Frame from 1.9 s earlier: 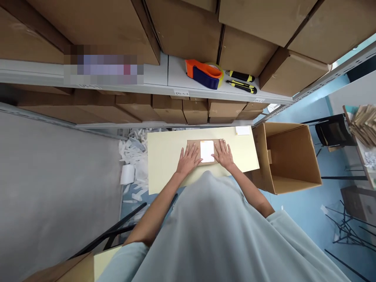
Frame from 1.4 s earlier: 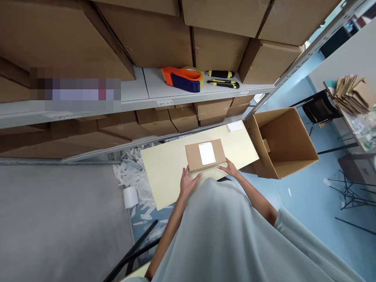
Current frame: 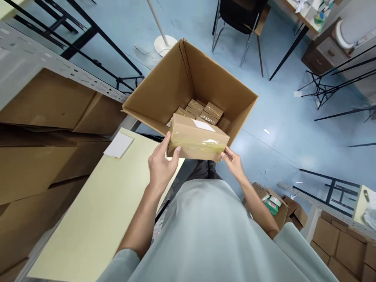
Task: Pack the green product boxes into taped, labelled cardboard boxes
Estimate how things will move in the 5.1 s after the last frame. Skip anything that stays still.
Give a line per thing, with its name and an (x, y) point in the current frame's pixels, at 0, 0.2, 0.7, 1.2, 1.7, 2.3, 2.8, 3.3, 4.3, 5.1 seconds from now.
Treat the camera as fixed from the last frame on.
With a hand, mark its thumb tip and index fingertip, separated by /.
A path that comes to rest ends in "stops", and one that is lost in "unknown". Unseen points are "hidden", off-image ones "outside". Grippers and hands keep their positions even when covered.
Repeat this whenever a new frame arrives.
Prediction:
sealed cardboard box with white label: (199, 138) (208, 124) (214, 107) (210, 116) (205, 116) (205, 116) (205, 116) hidden hidden hidden
left hand: (179, 148)/(171, 132) (188, 127)/(185, 114) (209, 108)/(205, 99) (206, 116)/(201, 110) (201, 120)/(196, 114) (212, 126)/(213, 118) (150, 174)/(152, 161) outside outside outside
right hand: (221, 153)/(219, 144) (223, 139)/(225, 132) (223, 115)/(225, 117) (215, 119)/(217, 121) (212, 122)/(214, 123) (210, 116)/(212, 116) (190, 158)/(187, 148) outside outside outside

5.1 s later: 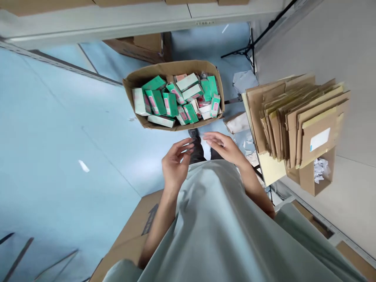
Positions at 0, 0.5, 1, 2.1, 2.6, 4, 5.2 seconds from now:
green product box: (215, 106) (215, 106) (211, 108) (212, 136) (257, 204) (288, 261) (265, 266)
left hand: (192, 152)/(191, 141) (193, 115)/(193, 114) (203, 110)/(204, 113) (201, 136)/(207, 123) (253, 207)/(254, 185) (296, 263)/(290, 253) (276, 277)/(272, 263)
right hand: (206, 141)/(203, 136) (204, 106)/(210, 103) (206, 99)/(214, 96) (238, 141)/(252, 126) (284, 246)/(295, 242) outside outside

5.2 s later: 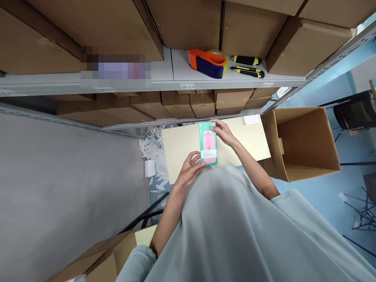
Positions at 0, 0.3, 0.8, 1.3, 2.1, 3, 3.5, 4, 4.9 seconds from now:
green product box: (208, 143) (205, 144) (201, 147) (196, 147) (198, 148) (197, 149) (198, 153) (195, 150) (191, 155)
left hand: (205, 162)/(199, 155) (205, 162)/(196, 155) (198, 165)/(194, 151) (200, 165)/(190, 155) (195, 165)/(190, 155) (195, 165)/(192, 157) (194, 169)/(192, 158) (201, 164)/(188, 156) (171, 148)/(186, 150)
right hand: (209, 127)/(208, 124) (204, 130)/(203, 123) (200, 134)/(201, 125) (196, 138)/(201, 122) (195, 139)/(199, 124) (195, 140)/(198, 124) (196, 144)/(198, 130) (195, 142)/(202, 125) (194, 172)/(191, 160)

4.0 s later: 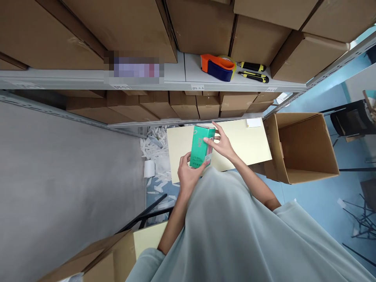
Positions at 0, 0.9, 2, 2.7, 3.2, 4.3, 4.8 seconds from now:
green product box: (202, 147) (198, 152) (200, 148) (181, 143) (175, 141) stops
left hand: (208, 161)/(194, 153) (179, 145)/(192, 147) (195, 136)/(188, 136) (169, 155)/(172, 155) (170, 157)/(169, 154) outside outside
right hand: (203, 139)/(209, 124) (202, 167)/(200, 155) (204, 147)/(206, 154) (183, 130)/(182, 130) (169, 132)/(175, 127) outside outside

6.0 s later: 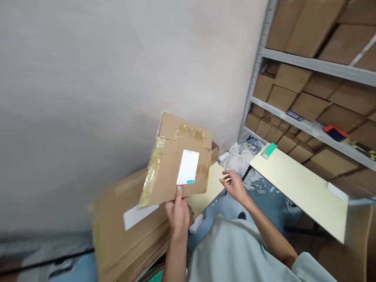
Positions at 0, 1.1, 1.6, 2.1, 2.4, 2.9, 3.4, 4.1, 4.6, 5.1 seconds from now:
foldable cardboard box with white and blue label: (178, 161) (305, 155) (308, 157) (304, 160) stops
left hand: (179, 186)/(178, 181) (289, 151)/(284, 149) (289, 153)/(291, 155) (290, 155)/(290, 155) (289, 155)/(289, 155) (295, 164)/(294, 160) (291, 159)/(292, 150) (291, 156)/(291, 156) stops
right hand: (220, 179)/(220, 175) (319, 178)/(319, 178) (314, 175)/(313, 173) (304, 176)/(308, 177) (313, 176)/(311, 175) (303, 173)/(304, 171) (313, 173)/(319, 167) (312, 172)/(309, 170) (312, 175)/(309, 171) (314, 172)/(311, 168)

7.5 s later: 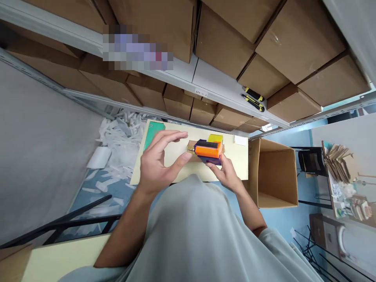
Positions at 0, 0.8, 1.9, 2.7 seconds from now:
foldable cardboard box with white and blue label: (193, 149) (193, 149) (197, 152) (203, 154)
orange and blue tape dispenser: (209, 150) (205, 170) (213, 151) (215, 155)
left hand: (191, 151)/(189, 137) (186, 167)/(189, 167) (182, 150)/(177, 150) (203, 167)/(197, 142)
right hand: (204, 163)/(205, 154) (204, 185)/(210, 181) (215, 156)/(219, 155) (216, 158)/(219, 159)

